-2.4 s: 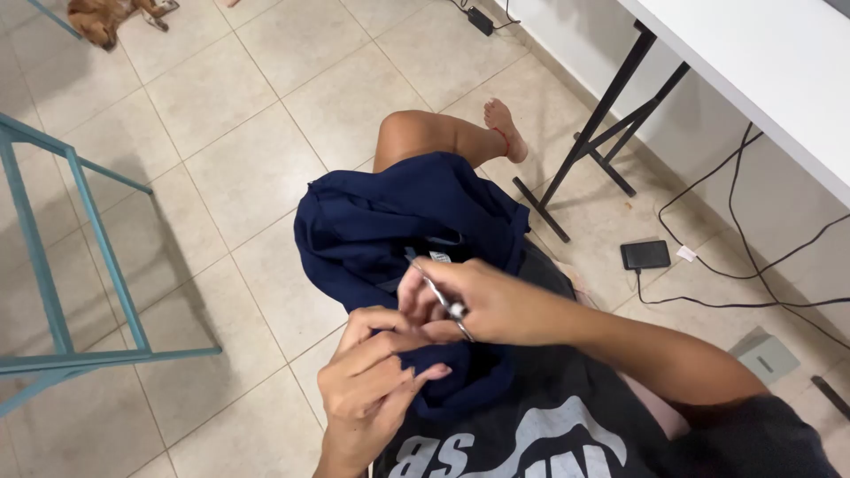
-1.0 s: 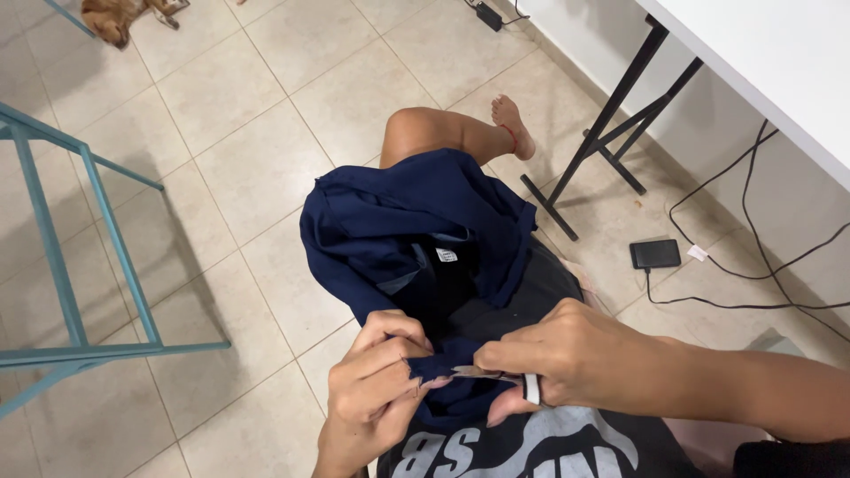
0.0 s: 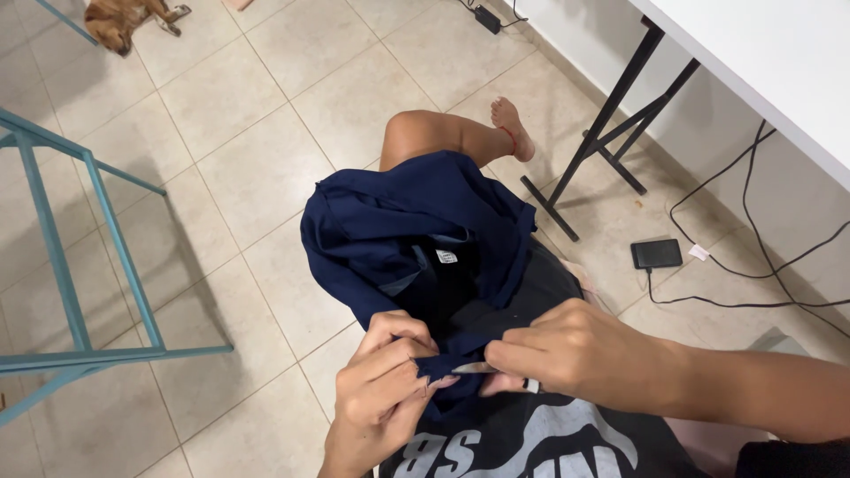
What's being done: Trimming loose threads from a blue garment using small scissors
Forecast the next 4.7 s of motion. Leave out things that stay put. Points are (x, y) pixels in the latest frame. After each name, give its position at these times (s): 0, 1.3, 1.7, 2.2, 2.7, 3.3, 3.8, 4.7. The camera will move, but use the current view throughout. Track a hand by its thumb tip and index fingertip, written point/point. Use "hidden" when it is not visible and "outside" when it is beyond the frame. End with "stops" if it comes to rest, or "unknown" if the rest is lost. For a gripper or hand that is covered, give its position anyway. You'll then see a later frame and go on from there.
small metal scissors: (489, 369) (496, 368) (481, 300) (497, 302) (457, 340) (442, 292) (395, 309) (488, 388)
left hand: (447, 371)/(453, 375) (451, 380)/(455, 374) (434, 368)/(438, 361) (431, 347)/(425, 343) (403, 355)/(406, 344) (450, 386)/(443, 395) (454, 378)/(461, 376) (421, 363)/(429, 392)
right hand: (501, 352)/(520, 371) (495, 443)/(497, 367) (454, 359)/(456, 323) (443, 318)/(457, 289) (424, 346)/(431, 331) (409, 354)/(426, 317) (406, 340)/(382, 324) (494, 451)/(497, 386)

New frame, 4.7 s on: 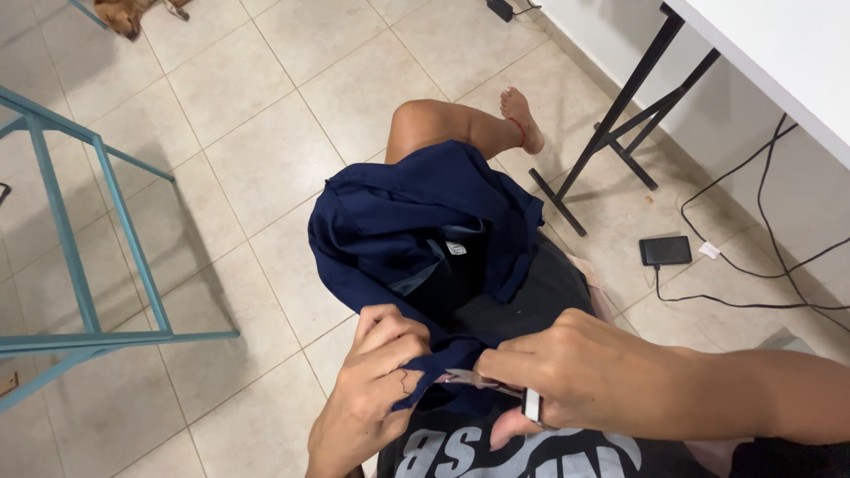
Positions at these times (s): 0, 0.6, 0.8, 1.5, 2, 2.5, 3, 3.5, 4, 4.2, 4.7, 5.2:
navy blue garment: (420, 250) (420, 250) (421, 253) (422, 251) (423, 251) (416, 257) (423, 255) (425, 257) (420, 260) (412, 261) (400, 252) (421, 256)
small metal scissors: (489, 384) (484, 377) (482, 376) (486, 383) (481, 385) (514, 299) (508, 307) (500, 322) (486, 304) (462, 266) (440, 265) (504, 386)
left hand: (421, 358)/(429, 388) (426, 358)/(426, 391) (421, 361)/(424, 394) (429, 362)/(423, 394) (437, 358)/(436, 395) (466, 379)/(438, 389) (427, 346)/(431, 343) (467, 350)/(434, 341) (459, 362)/(438, 381) (463, 372)/(477, 376) (460, 361)/(432, 369) (444, 358)/(422, 375)
right hand: (493, 447)/(498, 383) (474, 395)/(518, 374) (471, 390)/(515, 374) (473, 409)/(516, 382) (471, 416)/(514, 383) (462, 346)/(430, 248) (444, 335)/(479, 318) (444, 321)/(453, 314) (428, 325)/(452, 304) (409, 307)/(426, 294) (407, 301)/(408, 271) (499, 468)/(498, 386)

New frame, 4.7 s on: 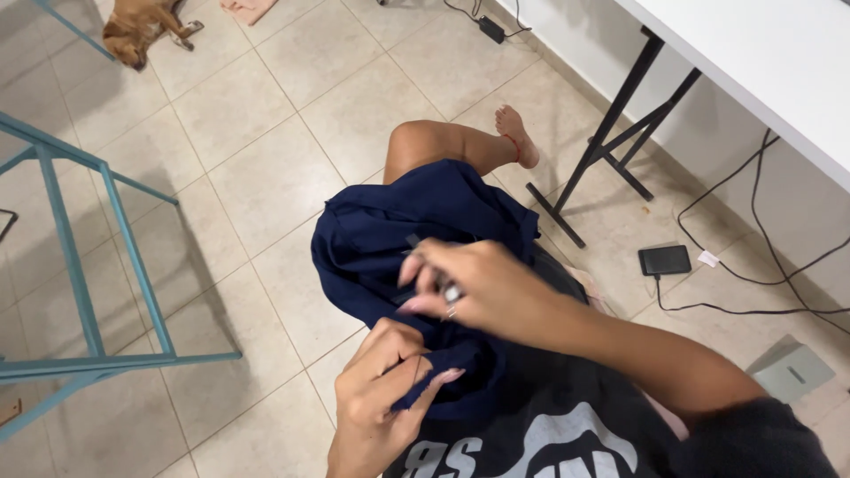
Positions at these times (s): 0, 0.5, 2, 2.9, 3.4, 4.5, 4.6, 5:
navy blue garment: (398, 263) (419, 266) (422, 270) (421, 270) (418, 272) (416, 273) (414, 272) (420, 277)
small metal scissors: (438, 276) (504, 394) (489, 382) (493, 388) (503, 397) (473, 310) (472, 314) (545, 268)
left hand: (459, 367)/(432, 376) (443, 365)/(423, 382) (465, 384)/(444, 390) (439, 379)/(445, 391) (435, 373)/(440, 399) (456, 384)/(442, 383) (459, 384)/(436, 379) (428, 359)/(411, 373)
right hand: (407, 312)/(407, 283) (501, 476)/(498, 393) (482, 401)/(512, 375) (489, 420)/(518, 380) (511, 464)/(531, 415) (453, 379)/(445, 352) (446, 378)/(445, 360) (488, 255)/(506, 252)

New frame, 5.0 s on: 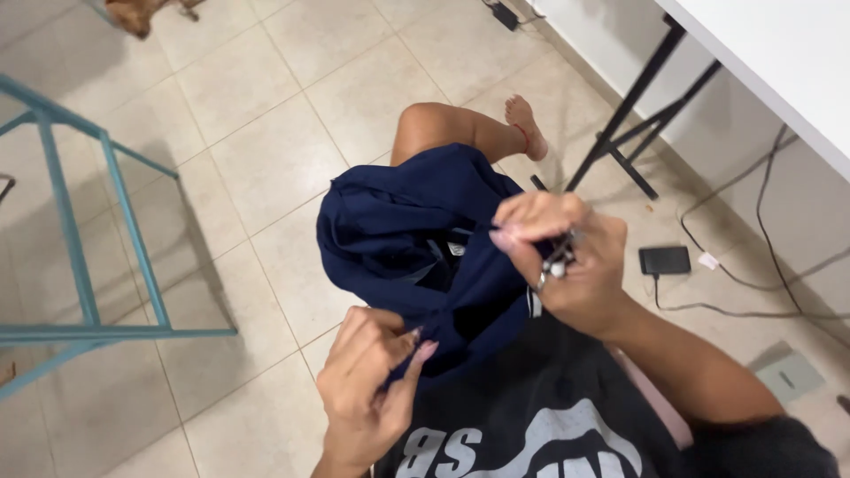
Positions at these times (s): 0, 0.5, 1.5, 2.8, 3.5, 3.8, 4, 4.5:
small metal scissors: (556, 255) (540, 343) (519, 249) (467, 353) (469, 359) (469, 362) (476, 378) (478, 369)
left hand: (432, 341)/(414, 354) (448, 339)/(421, 347) (424, 340)/(428, 340) (412, 331)/(413, 328) (417, 340)/(413, 353) (428, 347)/(430, 349) (421, 344)/(422, 356) (421, 346)/(423, 358)
right hand: (498, 239)/(518, 237) (467, 321)/(483, 317) (458, 243)/(479, 243) (451, 432)/(455, 351) (447, 414)/(457, 361) (447, 400)/(452, 359) (452, 443)/(467, 381) (452, 428)/(460, 372)

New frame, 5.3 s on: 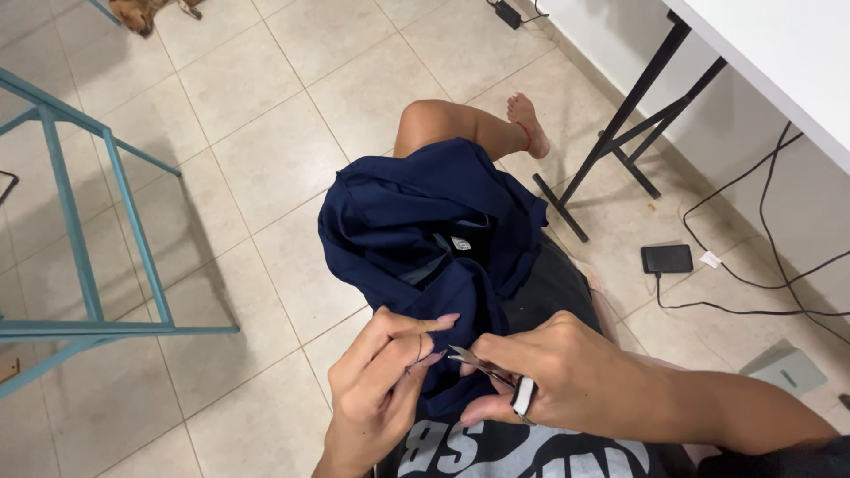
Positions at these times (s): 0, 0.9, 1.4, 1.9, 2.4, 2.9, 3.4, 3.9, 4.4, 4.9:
navy blue garment: (429, 252) (428, 252) (429, 252) (427, 251) (422, 250) (424, 256) (429, 256) (449, 253) (432, 249) (419, 258)
small metal scissors: (489, 369) (532, 384) (506, 310) (499, 322) (490, 314) (501, 278) (495, 292) (439, 298) (533, 324) (511, 373)
left hand: (424, 343)/(430, 354) (431, 347)/(435, 354) (433, 350)/(436, 348) (466, 347)/(448, 334) (436, 339)/(444, 343) (435, 334)/(434, 357) (463, 354)/(440, 375) (477, 356)/(433, 379) (452, 339)/(450, 347) (454, 365)/(440, 375)
right hand: (463, 424)/(468, 368) (472, 427)/(486, 372) (462, 360)/(476, 331) (460, 329)/(450, 323) (451, 362)/(454, 310) (453, 310)/(457, 292) (441, 326)/(455, 304) (413, 320)/(367, 325) (536, 350)/(474, 269) (515, 401)/(505, 381)

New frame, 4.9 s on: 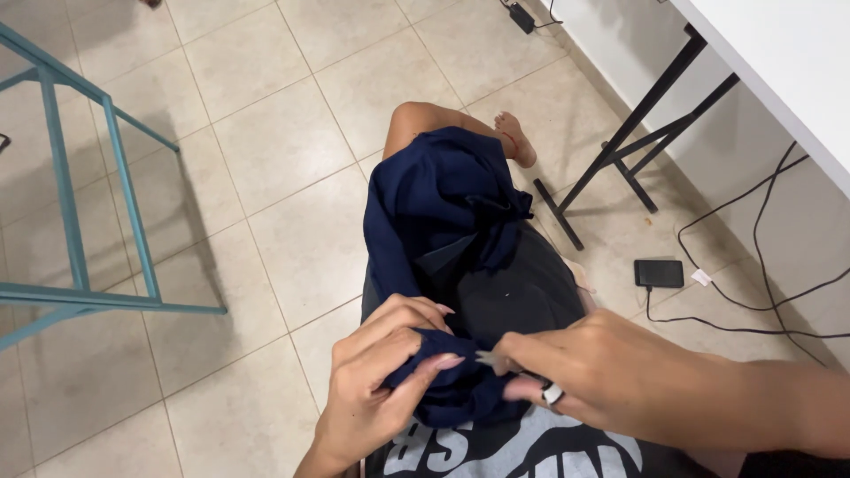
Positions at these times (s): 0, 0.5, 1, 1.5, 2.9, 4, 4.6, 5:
right hand: (513, 396)/(505, 375) (500, 432)/(507, 375) (494, 423)/(501, 379) (489, 408)/(512, 365) (505, 417)/(543, 363) (494, 424)/(525, 373) (494, 420)/(524, 375) (490, 402)/(532, 373)

